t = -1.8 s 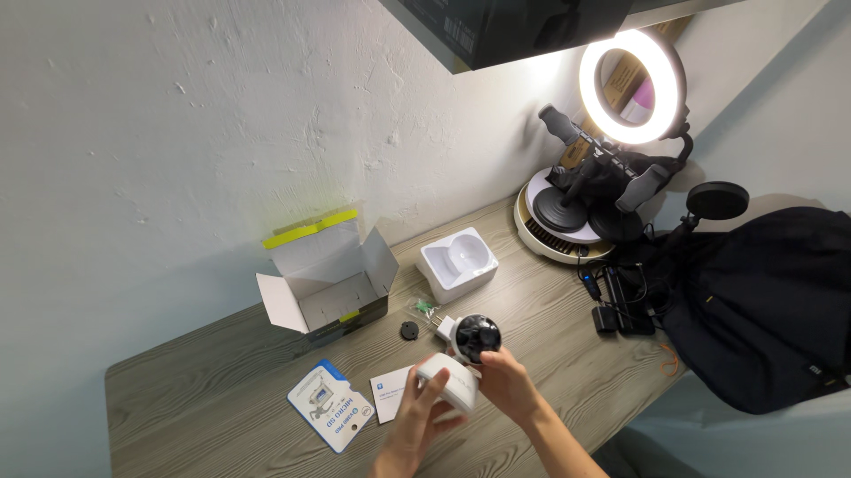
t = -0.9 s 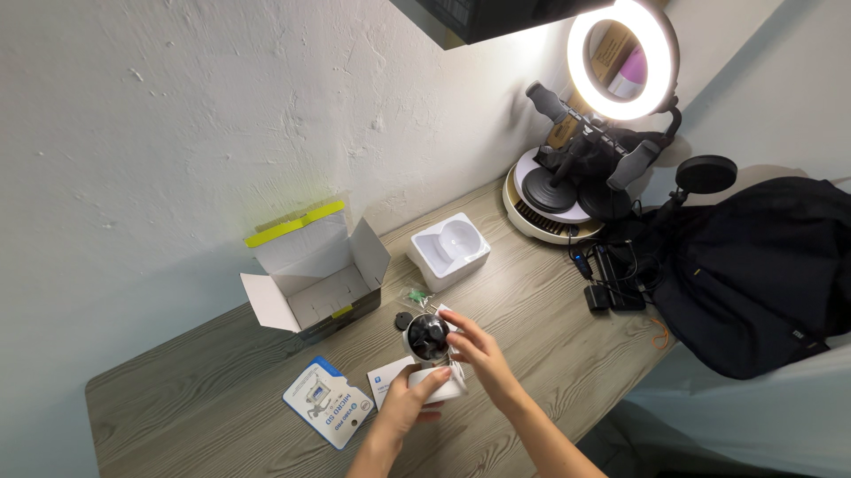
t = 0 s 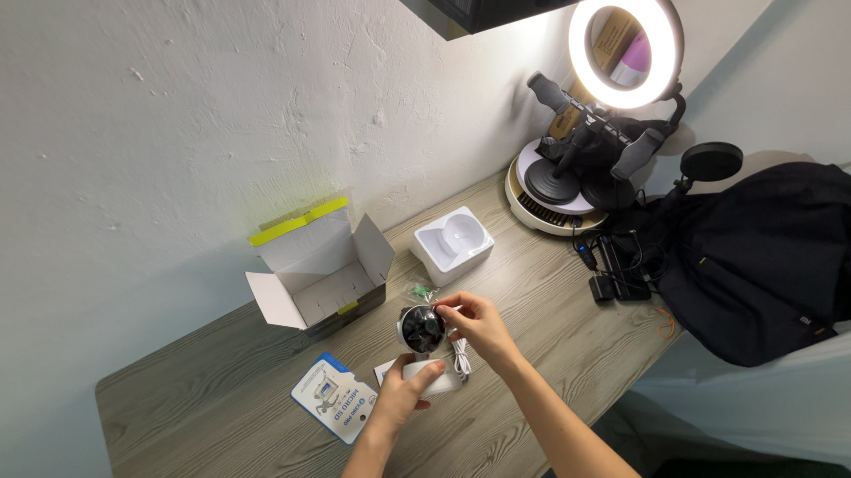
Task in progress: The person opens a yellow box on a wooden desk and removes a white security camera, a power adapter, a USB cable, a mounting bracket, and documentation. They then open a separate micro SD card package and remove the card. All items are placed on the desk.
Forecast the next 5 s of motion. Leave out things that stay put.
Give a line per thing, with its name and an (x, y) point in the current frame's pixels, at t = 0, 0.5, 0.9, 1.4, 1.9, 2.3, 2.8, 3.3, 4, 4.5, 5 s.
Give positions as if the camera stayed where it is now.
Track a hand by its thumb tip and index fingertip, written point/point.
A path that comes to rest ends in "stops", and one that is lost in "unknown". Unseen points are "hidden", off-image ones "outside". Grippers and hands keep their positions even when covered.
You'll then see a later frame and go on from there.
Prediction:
white security camera: (425, 348) (427, 344) (429, 345) (432, 342) (434, 342) (434, 341) (426, 338) (421, 338) (419, 345) (403, 336) (379, 340)
clear protective lens film: (423, 328) (425, 325) (427, 325) (429, 321) (432, 322) (430, 321) (426, 322) (421, 330) (424, 347) (430, 362) (445, 298)
left hand: (438, 364)/(429, 360) (441, 361)/(428, 355) (441, 356)/(427, 355) (436, 338)/(429, 353) (438, 337)/(432, 355) (437, 336)/(432, 355) (431, 333)/(428, 349) (424, 333)/(435, 356) (408, 330)/(430, 355) (396, 316)/(416, 349) (372, 343)/(382, 348)
right hand: (441, 308)/(435, 308) (440, 306)/(439, 309) (443, 306)/(442, 308) (445, 303)/(444, 308) (449, 305)/(446, 312) (448, 309)/(446, 315) (435, 325)/(435, 326) (431, 337)/(433, 340) (433, 365)/(438, 362) (448, 367)/(449, 365) (452, 302)/(454, 295)

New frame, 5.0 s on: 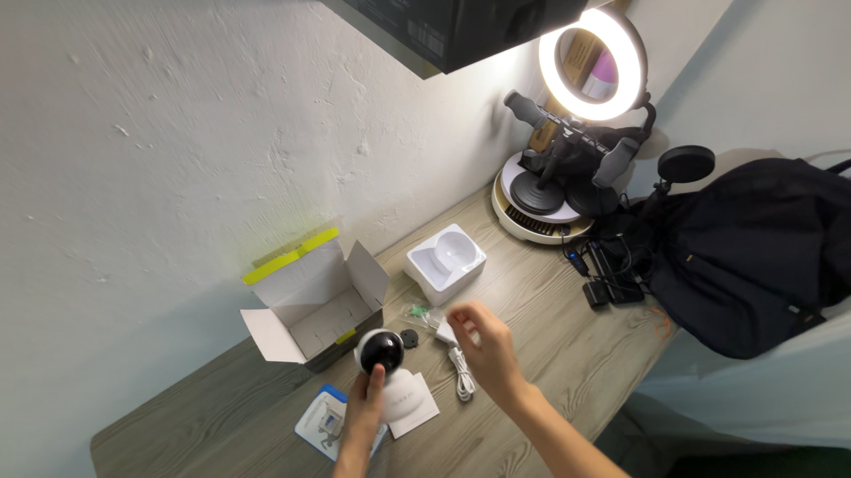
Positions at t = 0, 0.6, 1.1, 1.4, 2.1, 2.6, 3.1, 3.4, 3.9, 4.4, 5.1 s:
white security camera: (383, 365) (378, 378) (385, 358) (392, 349) (385, 352) (382, 359) stops
blue and white micro SD card package: (328, 422) (328, 422) (328, 422) (328, 422) (328, 422) (333, 416) (330, 435) (355, 441) (366, 441) (384, 471) (395, 448)
left hand: (375, 370)/(386, 374) (375, 381)/(373, 373) (390, 365)/(376, 349) (404, 362)/(380, 332) (393, 378)/(373, 337) (384, 415)/(358, 375) (379, 467)/(312, 430) outside/(357, 440) (358, 461)/(329, 434) (367, 437)/(369, 441) (371, 412)/(378, 416)
right hand: (452, 323)/(452, 316) (354, 305)/(352, 300) (403, 299)/(398, 292) (442, 357)/(436, 349) (391, 385)/(407, 343) (416, 404)/(426, 361) (435, 396)/(439, 373) (396, 446)/(390, 421) (387, 465)/(394, 400) (394, 451)/(402, 441) (411, 416)/(407, 415)

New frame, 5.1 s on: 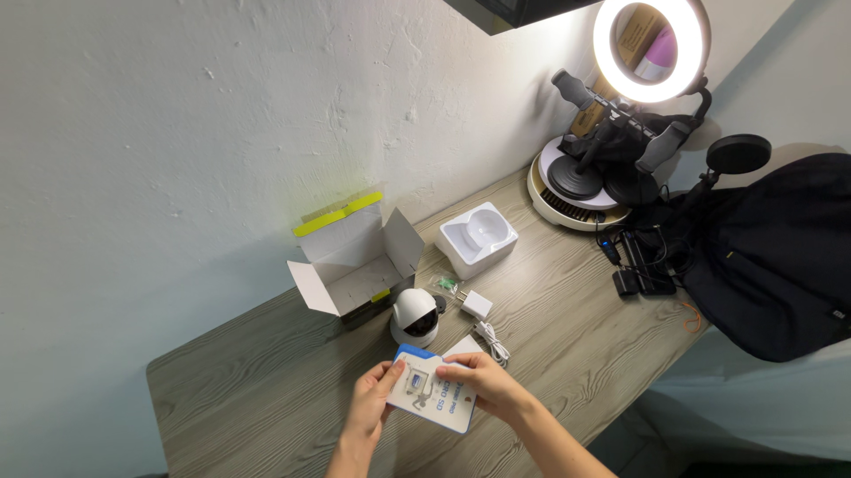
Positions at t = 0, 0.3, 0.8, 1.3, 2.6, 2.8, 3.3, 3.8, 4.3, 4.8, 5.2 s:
blue and white micro SD card package: (432, 389) (429, 393) (430, 397) (434, 381) (430, 372) (431, 368) (424, 358) (427, 359) (435, 365) (438, 364) (440, 357)
left hand: (400, 364)/(407, 368) (393, 372)/(405, 374) (400, 375)/(414, 378) (408, 363)/(418, 364) (405, 369)/(418, 366) (414, 376)/(394, 357) (438, 369)/(435, 354) (441, 379)/(424, 343) (451, 389)/(424, 342) (436, 380)/(408, 333) (424, 375)/(422, 367)
right hand: (440, 370)/(435, 369) (440, 377)/(433, 376) (432, 388)/(424, 386) (444, 376)/(434, 375) (447, 364)/(434, 368) (444, 365)/(435, 365) (439, 372)/(426, 359) (442, 364)/(430, 358) (444, 369)/(429, 356) (468, 360)/(453, 345) (478, 355)/(477, 333)

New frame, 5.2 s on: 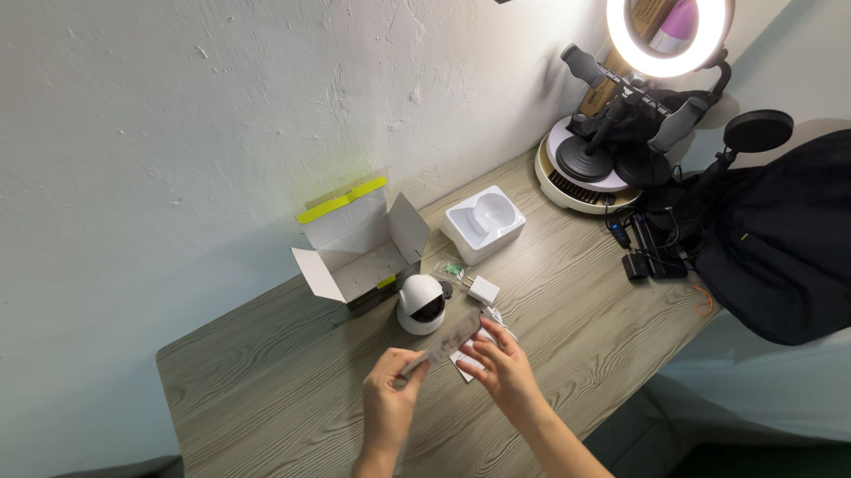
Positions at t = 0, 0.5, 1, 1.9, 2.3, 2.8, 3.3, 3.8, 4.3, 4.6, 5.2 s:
blue and white micro SD card package: (443, 347) (444, 354) (429, 341) (423, 340) (413, 343) (417, 353) (424, 371) (431, 369) (433, 372) (433, 367) (435, 363)
left hand: (427, 364)/(424, 356) (426, 370)/(428, 359) (381, 345)/(387, 337) (385, 351)/(392, 319) (414, 358)/(374, 301) (397, 352)/(399, 337) (437, 345)/(426, 349) (431, 333)/(431, 347) (437, 338)/(430, 356) (432, 328)/(427, 352) (434, 325)/(435, 345)
right hand: (481, 344)/(480, 322) (476, 338)/(465, 325) (474, 344)/(461, 343) (463, 355)/(452, 357) (451, 363)/(439, 371) (448, 350)/(446, 348) (435, 359)/(435, 353) (434, 350)/(428, 336) (435, 366)/(436, 352) (433, 359)/(428, 339) (437, 353)/(454, 351)

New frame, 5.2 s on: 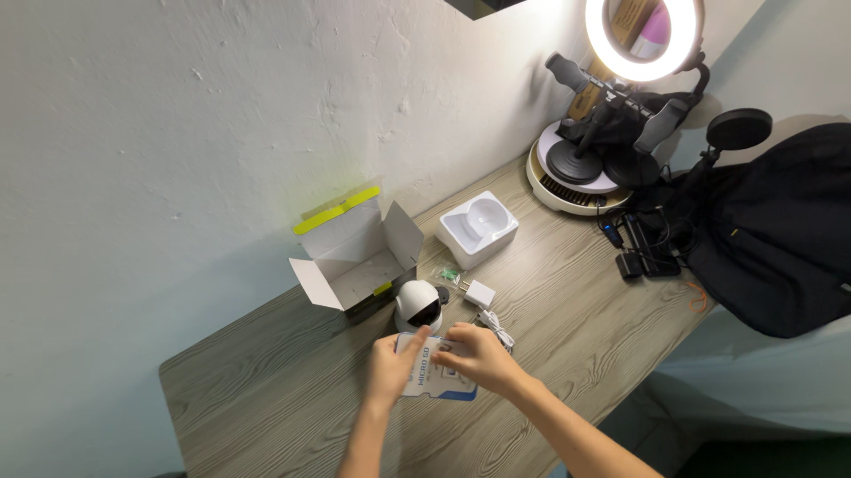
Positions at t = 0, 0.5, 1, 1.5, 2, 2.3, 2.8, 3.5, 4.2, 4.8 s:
blue and white micro SD card package: (431, 368) (430, 362) (430, 359) (422, 365) (409, 380) (413, 388) (418, 382) (410, 366) (405, 343) (389, 346)
left hand: (428, 330)/(430, 350) (430, 324)/(422, 340) (418, 311)/(407, 320) (402, 341)/(412, 356) (402, 333)/(392, 358) (415, 329)/(403, 360) (409, 332)/(409, 353) (391, 319)/(397, 350) (374, 343)/(396, 343) (374, 348)/(387, 368)
right hand: (432, 358)/(449, 355) (425, 355)/(441, 350) (429, 352)/(437, 350) (423, 348)/(423, 337) (413, 366)/(420, 356) (409, 378)/(414, 371) (420, 371)/(410, 362) (418, 382)/(422, 390) (406, 360)/(410, 373) (451, 337)/(462, 338)

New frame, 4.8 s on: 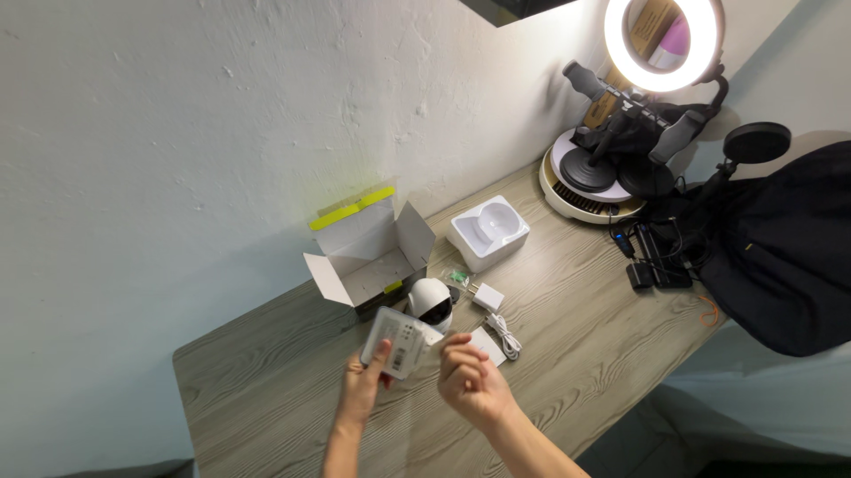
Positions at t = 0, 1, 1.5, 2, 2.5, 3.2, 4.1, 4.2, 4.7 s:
blue and white micro SD card package: (400, 344) (407, 358) (409, 355) (405, 355) (422, 352) (419, 364) (420, 374) (418, 370) (421, 352)
left hand: (385, 346)/(396, 366) (392, 357)/(396, 348) (395, 356)/(399, 353) (385, 362)/(389, 360) (416, 363)/(406, 354) (415, 367)/(425, 371) (406, 375)/(401, 379) (404, 372)/(398, 375) (408, 358)/(389, 363)
right hand: (462, 338)/(474, 340) (453, 347)/(449, 347) (463, 330)/(463, 333) (438, 346)/(433, 360) (424, 360)/(417, 363) (425, 375)/(420, 374) (457, 351)/(453, 325) (446, 371)/(432, 358) (411, 383)/(403, 373)

